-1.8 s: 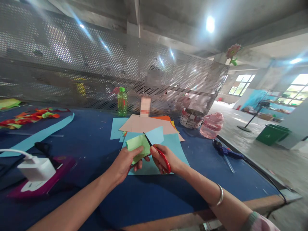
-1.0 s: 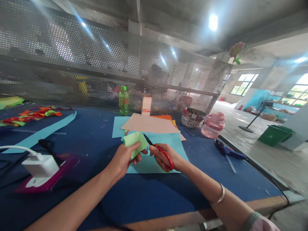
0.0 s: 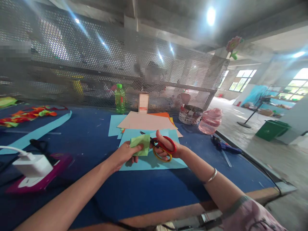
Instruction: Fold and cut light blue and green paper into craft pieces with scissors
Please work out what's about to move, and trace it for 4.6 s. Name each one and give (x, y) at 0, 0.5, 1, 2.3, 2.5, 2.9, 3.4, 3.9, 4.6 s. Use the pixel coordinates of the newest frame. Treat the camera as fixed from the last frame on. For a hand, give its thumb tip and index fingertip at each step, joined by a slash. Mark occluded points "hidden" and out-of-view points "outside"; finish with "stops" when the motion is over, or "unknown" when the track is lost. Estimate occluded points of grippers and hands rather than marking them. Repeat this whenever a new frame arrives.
scissors with red and yellow handles: (160, 144) (164, 148) (165, 147) (171, 138) (170, 140) stops
green paper square: (141, 145) (144, 145) (138, 139) (127, 130) (128, 131) stops
left hand: (146, 145)/(144, 150) (150, 145)/(146, 151) (146, 140)/(145, 143) (128, 132)/(125, 138) (130, 131)/(126, 138) (130, 131)/(126, 142) stops
right hand: (156, 129)/(151, 148) (156, 131)/(158, 152) (160, 129)/(150, 155) (170, 140)/(170, 136) (169, 140)/(166, 135) (157, 151)/(157, 151) (145, 154)/(144, 154) (157, 171)/(155, 171) (159, 153)/(142, 155)

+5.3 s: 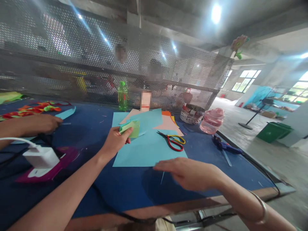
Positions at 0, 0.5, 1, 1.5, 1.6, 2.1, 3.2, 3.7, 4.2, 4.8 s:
green paper square: (131, 129) (131, 131) (135, 135) (137, 139) (137, 139) (138, 139) (135, 136) (140, 141) (143, 144) (146, 144)
light blue paper strip: (147, 120) (149, 121) (154, 130) (152, 141) (152, 141) (153, 139) (153, 137) (155, 142) stops
thin light blue paper sliver: (162, 177) (202, 191) stops
left hand: (134, 129)/(130, 139) (135, 130)/(131, 138) (139, 136)/(136, 141) (140, 140)/(137, 144) (139, 140)/(135, 146) (140, 140)/(137, 145) (140, 138)/(137, 143) (144, 142)/(140, 146) (146, 145)/(146, 146) (145, 144)/(146, 143)
right hand: (175, 174)/(153, 171) (164, 136)/(165, 132) (162, 133)/(160, 121) (155, 147)/(152, 136) (156, 143)/(155, 142) (156, 141)/(154, 130) (157, 139)/(156, 139) (155, 143)/(153, 141) (152, 147)/(152, 144) (155, 141)/(154, 124)

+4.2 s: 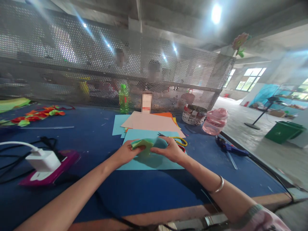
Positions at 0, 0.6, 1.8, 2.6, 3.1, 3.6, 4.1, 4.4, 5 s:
left hand: (146, 148)/(147, 149) (146, 147)/(146, 146) (145, 145)/(142, 142) (148, 144)/(144, 143) (144, 136)/(144, 145) (147, 144)/(146, 145) (148, 145)/(146, 145) (147, 145)/(145, 145) (147, 141)/(147, 143)
right hand: (152, 149)/(152, 147) (156, 143)/(154, 126) (152, 148)/(152, 142) (154, 146)/(156, 148) (154, 146)/(156, 145) (156, 145)/(158, 147) (156, 147)/(159, 150) (156, 147)/(162, 151) (156, 146)/(158, 149)

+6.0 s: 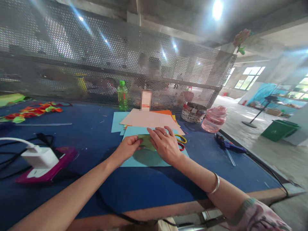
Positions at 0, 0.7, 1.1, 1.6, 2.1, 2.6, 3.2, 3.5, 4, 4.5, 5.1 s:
scissors with red and yellow handles: (180, 141) (180, 141) (168, 137) (170, 138) (167, 138) (164, 137) (159, 145) stops
green paper square: (146, 142) (146, 148) (139, 138) (133, 130) (130, 128) (129, 127) (131, 125) (135, 127) stops
light blue paper strip: hidden hidden (153, 134) (145, 122) (144, 119) (142, 116) (145, 114) (149, 116) stops
left hand: (147, 140)/(148, 141) (150, 143)/(154, 142) (137, 134)/(140, 135) (129, 129)/(132, 127) (126, 128)/(129, 125) (124, 127)/(128, 122) (126, 125)/(131, 122) (131, 127)/(135, 123) (131, 128)/(137, 124) stops
right hand: (152, 138)/(147, 130) (153, 139)/(152, 142) (171, 138)/(168, 139) (177, 143)/(171, 138) (172, 141)/(167, 134) (163, 140)/(161, 136) (150, 147)/(153, 143) (151, 143)/(155, 145) stops

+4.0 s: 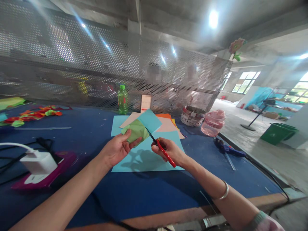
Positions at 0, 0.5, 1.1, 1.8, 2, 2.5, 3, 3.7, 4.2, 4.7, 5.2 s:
green paper square: (137, 131) (137, 131) (137, 131) (139, 134) (139, 134) (138, 134) (142, 137) (142, 137) (143, 138) stops
light blue paper strip: (150, 121) (150, 121) (150, 120) (155, 124) (154, 124) (154, 124) (158, 128) (158, 128) (159, 129) stops
left hand: (132, 132)/(137, 128) (132, 132)/(137, 129) (132, 131)/(137, 129) (135, 133)/(141, 132) (135, 133)/(141, 132) (135, 133)/(141, 131) (140, 135)/(145, 134) (139, 136)/(145, 134) (141, 137)/(148, 136) (141, 137)/(148, 136) (142, 137)/(146, 138)
right hand: (151, 148)/(155, 150) (151, 148)/(156, 152) (150, 147)/(155, 151) (151, 148)/(157, 153) (151, 148)/(157, 153) (150, 149)/(157, 153) (150, 149)/(161, 154) (150, 148)/(159, 153) (151, 147)/(161, 152) stops

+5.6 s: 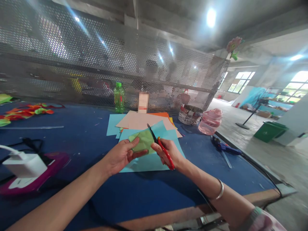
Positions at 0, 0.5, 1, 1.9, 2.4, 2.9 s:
scissors with red and yellow handles: (161, 146) (162, 141) (174, 144) (167, 143) (162, 142) (162, 142)
green paper square: (142, 141) (135, 134) (131, 132) (124, 127) (135, 134) (136, 137)
light blue paper strip: (160, 130) hidden hidden (141, 130) (115, 140) (77, 154)
left hand: (142, 138)/(147, 140) (132, 133)/(137, 132) (129, 131)/(131, 129) (122, 126)/(125, 125) (130, 131)/(136, 129) (134, 133)/(139, 133)
right hand: (151, 144)/(160, 151) (154, 139)/(161, 145) (175, 142)/(176, 140) (143, 132)/(146, 134) unknown

